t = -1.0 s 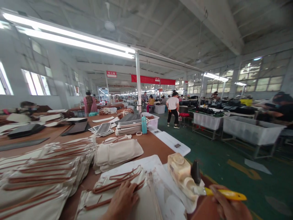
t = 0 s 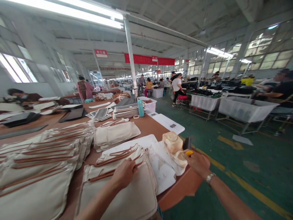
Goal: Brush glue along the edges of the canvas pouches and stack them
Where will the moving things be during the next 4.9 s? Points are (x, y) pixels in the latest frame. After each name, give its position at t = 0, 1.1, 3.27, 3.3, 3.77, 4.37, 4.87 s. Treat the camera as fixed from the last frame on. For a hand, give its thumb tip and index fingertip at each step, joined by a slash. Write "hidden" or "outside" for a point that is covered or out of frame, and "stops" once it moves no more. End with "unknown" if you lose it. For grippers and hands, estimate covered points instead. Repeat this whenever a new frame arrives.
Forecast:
yellow-handled glue brush: (188, 153) (195, 171) hidden hidden hidden (184, 183) (161, 191)
cream canvas pouch with brown trim: (117, 194) (118, 215) outside stops
cream canvas pouch with brown trim: hidden hidden (114, 198) (116, 197) (120, 210) outside outside
left hand: (136, 168)/(134, 172) (138, 182)/(141, 175) (88, 201)/(96, 189) (89, 196)/(96, 188) (126, 175)/(123, 175) (129, 191)/(124, 198) (134, 214)/outside
right hand: (185, 152)/(183, 153) (190, 166)/(189, 167) unknown

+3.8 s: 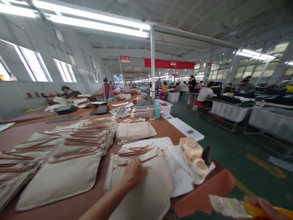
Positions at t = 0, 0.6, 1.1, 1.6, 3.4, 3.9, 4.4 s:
yellow-handled glue brush: hidden (208, 185) (185, 185) (203, 188) hidden hidden (216, 189)
cream canvas pouch with brown trim: (140, 197) (137, 216) outside outside outside (65, 182) (65, 182)
cream canvas pouch with brown trim: hidden hidden hidden hidden (132, 196) (141, 181) (142, 181)
left hand: (145, 168)/(142, 167) (149, 182)/(145, 187) (157, 201)/(154, 211) (159, 203)/(163, 208) (80, 192)/(61, 189) (138, 159)/(136, 159) (158, 162)/(157, 164)

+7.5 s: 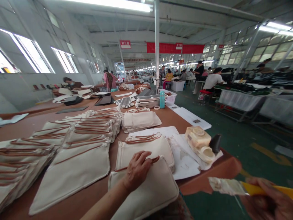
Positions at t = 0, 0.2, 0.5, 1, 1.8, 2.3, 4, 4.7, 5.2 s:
yellow-handled glue brush: hidden (246, 188) (219, 170) (197, 166) (231, 194) (217, 196) hidden hidden (222, 157)
cream canvas pouch with brown trim: (144, 191) (143, 190) (144, 195) (144, 204) (149, 202) (151, 212) hidden (74, 169) (74, 169)
cream canvas pouch with brown trim: hidden hidden hidden hidden hidden hidden (147, 158) (144, 157) (155, 174)
left hand: (149, 164)/(153, 164) (152, 161)/(153, 161) (158, 165)/(160, 166) (162, 178)/(167, 180) (165, 196)/(167, 193) (165, 209)/(168, 200) unknown

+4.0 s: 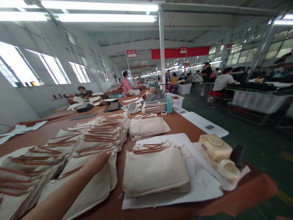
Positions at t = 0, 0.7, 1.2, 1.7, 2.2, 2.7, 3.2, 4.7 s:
yellow-handled glue brush: hidden hidden (266, 186) (263, 192) outside hidden hidden (275, 180)
cream canvas pouch with brown trim: (157, 170) (154, 168) (169, 194) outside (167, 186) (150, 184) (152, 182) (124, 183)

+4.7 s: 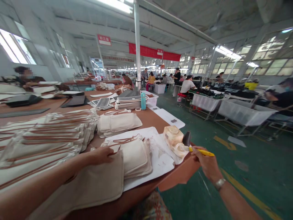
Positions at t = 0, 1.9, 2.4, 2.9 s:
cream canvas pouch with brown trim: (85, 186) outside stops
left hand: (111, 160)/(110, 160) (115, 183)/(112, 189) (120, 195)/(120, 190) (136, 171)/(136, 166)

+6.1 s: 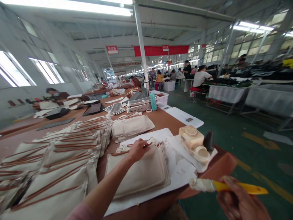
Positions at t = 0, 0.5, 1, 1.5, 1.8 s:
yellow-handled glue brush: (228, 187) (197, 181) (237, 198) outside outside
cream canvas pouch with brown trim: (136, 170) (139, 197) (139, 210) (136, 211) (140, 207)
left hand: (148, 149)/(147, 149) (156, 182)/(155, 181) (158, 207)/(154, 208) (158, 218)/(159, 218) (154, 218)/outside
right hand: (223, 181)/(225, 188) (197, 171)/(195, 176) (223, 187)/(218, 186) (247, 207)/(245, 207) (256, 217)/(254, 219)

